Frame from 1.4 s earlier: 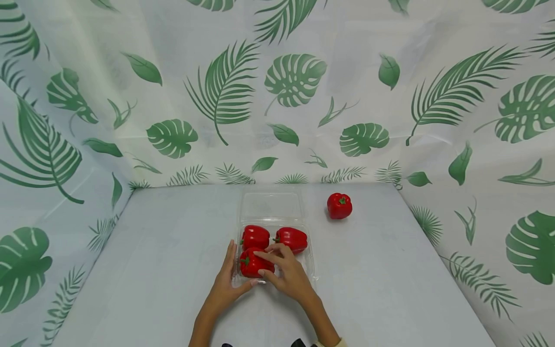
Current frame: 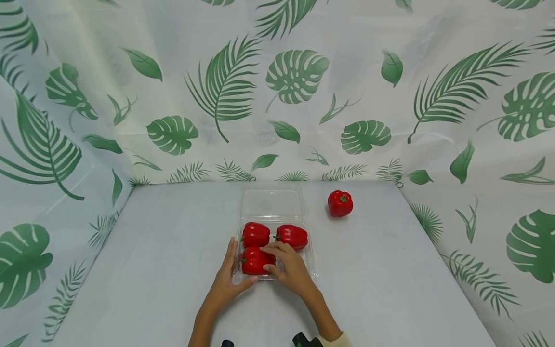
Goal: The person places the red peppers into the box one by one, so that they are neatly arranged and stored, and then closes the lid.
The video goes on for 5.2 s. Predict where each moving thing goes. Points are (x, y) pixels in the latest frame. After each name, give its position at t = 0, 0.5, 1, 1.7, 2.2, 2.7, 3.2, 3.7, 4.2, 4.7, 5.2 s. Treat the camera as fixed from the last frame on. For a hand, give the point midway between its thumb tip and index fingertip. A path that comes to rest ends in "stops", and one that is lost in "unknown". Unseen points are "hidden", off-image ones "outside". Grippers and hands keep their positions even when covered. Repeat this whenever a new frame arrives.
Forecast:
red bell pepper: (340, 203) (340, 203) (340, 203) (340, 203) (340, 203) (340, 203) (340, 203) (342, 205) (342, 205) (341, 207) (333, 213)
right hand: (272, 258) (271, 259) (272, 259) (274, 257) (289, 246) (331, 226) (355, 218) (353, 210) (350, 207) (352, 210) (348, 211)

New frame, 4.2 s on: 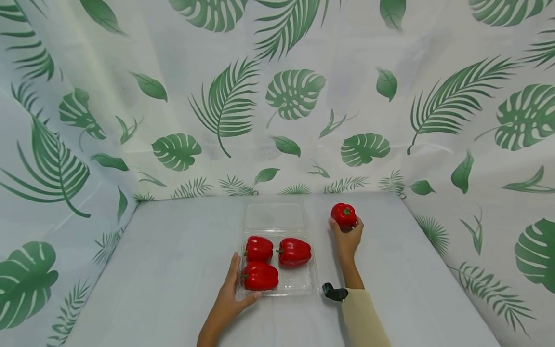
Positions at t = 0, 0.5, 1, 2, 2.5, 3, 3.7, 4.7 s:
red bell pepper: (344, 216) (343, 218) (335, 224) (312, 241) (301, 259) (300, 270) (299, 273) (297, 275)
right hand: (353, 218) (355, 221) (351, 222) (329, 239) (314, 257) (310, 267) (305, 271) (305, 275)

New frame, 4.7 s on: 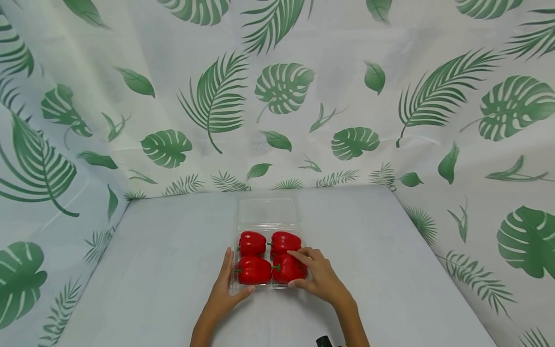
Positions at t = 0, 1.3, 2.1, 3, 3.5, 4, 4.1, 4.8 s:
right hand: (298, 268) (294, 265) (293, 266) (296, 264) (306, 245) (316, 226) (316, 224) (311, 215)

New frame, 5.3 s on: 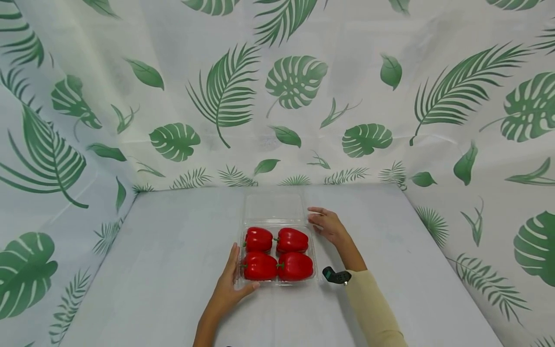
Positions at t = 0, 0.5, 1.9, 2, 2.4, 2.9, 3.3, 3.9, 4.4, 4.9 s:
left hand: (258, 261) (259, 261) (255, 261) (256, 262) (254, 262) (255, 261) (256, 262) (254, 262) (247, 265) (247, 264)
right hand: (319, 212) (321, 211) (325, 228) (325, 229) (323, 232) (331, 255) (329, 280) stops

